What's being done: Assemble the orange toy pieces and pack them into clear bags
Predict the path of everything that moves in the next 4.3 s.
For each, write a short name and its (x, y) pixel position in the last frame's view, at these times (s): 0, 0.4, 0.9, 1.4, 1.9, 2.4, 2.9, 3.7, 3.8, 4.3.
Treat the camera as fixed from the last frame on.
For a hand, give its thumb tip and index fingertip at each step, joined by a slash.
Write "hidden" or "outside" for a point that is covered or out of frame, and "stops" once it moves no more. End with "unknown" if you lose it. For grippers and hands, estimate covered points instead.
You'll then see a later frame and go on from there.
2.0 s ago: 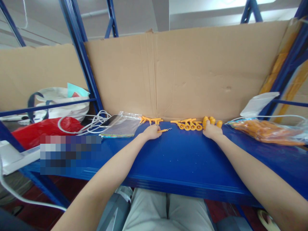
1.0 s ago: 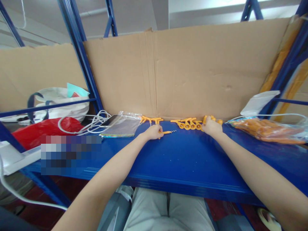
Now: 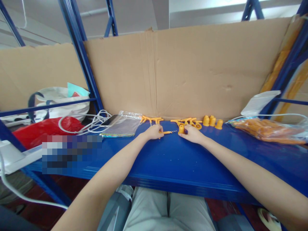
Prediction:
left hand: (161, 134)/(162, 135) (162, 134)/(162, 134) (162, 134)/(163, 134) (163, 133)/(165, 132) (165, 129)/(166, 127) (166, 130)/(165, 126) (166, 130)/(166, 128) stops
right hand: (180, 133)/(182, 133) (186, 133)/(182, 128) (186, 132)/(182, 128) (180, 131)/(177, 126) (181, 129)/(179, 125) (180, 127)/(181, 125) (181, 128)/(182, 124) (182, 129)/(182, 127) (182, 130)/(182, 126) (182, 125)/(185, 133)

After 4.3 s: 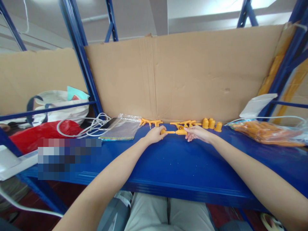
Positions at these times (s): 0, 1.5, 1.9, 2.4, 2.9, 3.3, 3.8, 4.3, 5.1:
right hand: (181, 128)/(185, 136) (181, 126)/(184, 133) (181, 127)/(183, 133) (181, 127)/(182, 134) (182, 133)/(180, 128) (181, 131)/(181, 131) (182, 126)/(180, 131) (183, 122)/(182, 135) (180, 129)/(179, 130)

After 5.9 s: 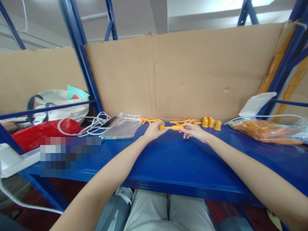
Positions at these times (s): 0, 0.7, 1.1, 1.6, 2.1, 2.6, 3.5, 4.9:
orange T-handle corkscrew piece: (165, 128) (165, 127) (166, 127) (165, 127) (165, 127) (168, 123) (187, 115) hidden
orange bell-shaped sleeve: (178, 128) (179, 127) (179, 127) (178, 127) (178, 127) (180, 123) (195, 118) hidden
left hand: (167, 128)/(164, 126) (167, 128)/(164, 125) (168, 128)/(165, 125) (167, 128)/(165, 126) (167, 128)/(165, 126) (167, 127)/(166, 120) (165, 128)/(166, 126) (137, 130)/(133, 125)
right hand: (179, 129)/(180, 127) (179, 122)/(182, 131) (181, 122)/(182, 129) (178, 128)/(179, 127) (178, 128)/(179, 129) (180, 124)/(182, 123) (197, 120)/(192, 116) (193, 127)/(184, 120)

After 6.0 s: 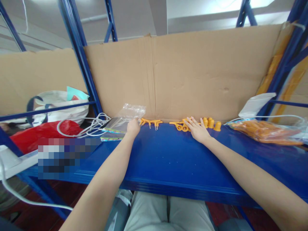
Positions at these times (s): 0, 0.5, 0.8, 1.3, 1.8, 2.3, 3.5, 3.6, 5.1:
orange T-handle corkscrew piece: hidden (186, 120) (186, 121) (187, 114) (179, 129) (174, 134) (170, 135) (171, 135) (164, 134)
orange bell-shaped sleeve: hidden hidden (192, 123) (199, 116) (189, 123) (186, 129) (182, 132) (183, 132) (176, 135)
clear plastic bag with printed header: (125, 120) (162, 120) (164, 132) (162, 134) (162, 135) (158, 133) (153, 132) (153, 132) hidden
left hand: (136, 125)/(139, 120) (152, 128)/(163, 124) (155, 134)/(161, 136) (154, 133)/(160, 134) (156, 133)/(160, 134) (156, 132)/(160, 133) (167, 135)/(164, 137) (167, 135)/(165, 135) unknown
right hand: (193, 128)/(184, 121) (190, 126)/(187, 123) (191, 125)/(193, 124) (196, 117)/(197, 113) (190, 122)/(189, 119) (185, 128)/(186, 126) (180, 130)/(183, 129) (180, 129)/(183, 129) (175, 139)/(174, 137)

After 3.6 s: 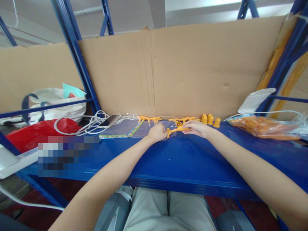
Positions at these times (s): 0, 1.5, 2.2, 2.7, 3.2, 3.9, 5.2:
orange T-handle corkscrew piece: (170, 132) (163, 131) (165, 127) (168, 130) (165, 129) (161, 131) (146, 133)
orange bell-shaped sleeve: (182, 128) (176, 132) (178, 128) (180, 132) (178, 130) (174, 131) (160, 132)
clear plastic bag with printed header: (153, 129) hidden (172, 126) (175, 131) (177, 130) (177, 130) (163, 128)
right hand: (180, 126)/(183, 126) (174, 136)/(174, 134) (179, 132)/(176, 129) (183, 132)/(180, 131) (179, 134)/(180, 133) (177, 135)/(172, 129) (186, 127)/(183, 124)

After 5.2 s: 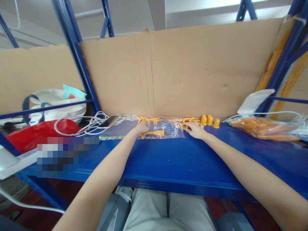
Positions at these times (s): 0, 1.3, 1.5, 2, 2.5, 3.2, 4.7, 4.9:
orange T-handle corkscrew piece: (146, 134) (147, 134) (148, 134) (152, 135) (156, 137) (158, 138) (165, 139) (165, 139)
orange bell-shaped sleeve: (159, 133) (160, 133) (161, 134) (166, 135) (171, 140) (174, 139) stops
clear plastic bag with printed header: (163, 129) (164, 130) (165, 131) (169, 134) (174, 137) (176, 137) stops
assembled orange corkscrew toy: (185, 125) (187, 125) (181, 127) (174, 131) (172, 130) (169, 129) (172, 131) (172, 130)
left hand: (147, 131)/(149, 127) (147, 130)/(150, 126) (147, 130)/(150, 126) (152, 131)/(155, 126) (157, 134)/(161, 128) (159, 131)/(161, 127) (166, 132)/(165, 129) (166, 132)/(165, 129)
right hand: (186, 128)/(183, 124) (191, 126)/(189, 123) (185, 127)/(183, 124) (178, 133)/(177, 130) (175, 132)/(173, 131) (176, 133)/(176, 130) stops

